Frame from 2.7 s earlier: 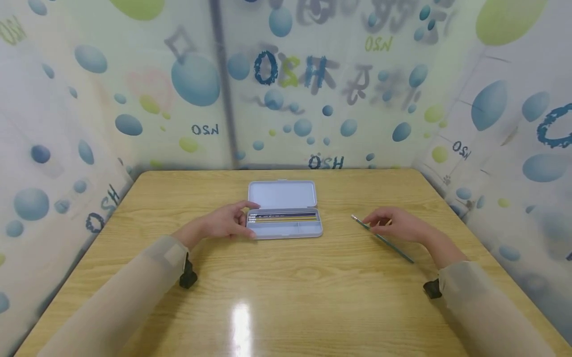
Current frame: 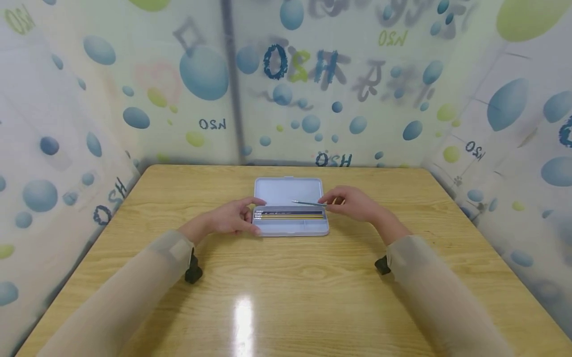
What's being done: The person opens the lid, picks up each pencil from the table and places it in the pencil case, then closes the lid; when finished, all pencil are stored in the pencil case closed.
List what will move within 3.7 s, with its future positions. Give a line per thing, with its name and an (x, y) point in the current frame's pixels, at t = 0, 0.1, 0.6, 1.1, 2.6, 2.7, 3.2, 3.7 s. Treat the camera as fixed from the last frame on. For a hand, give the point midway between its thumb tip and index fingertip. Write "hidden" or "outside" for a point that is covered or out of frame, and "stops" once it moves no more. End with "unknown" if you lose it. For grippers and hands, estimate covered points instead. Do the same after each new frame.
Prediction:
green pencil: (325, 205) (319, 205) (290, 208) stops
left hand: (258, 217) (258, 217) (258, 217) (258, 217) (253, 182) stops
right hand: (319, 206) (312, 206) (288, 210) (281, 210) (317, 185) stops

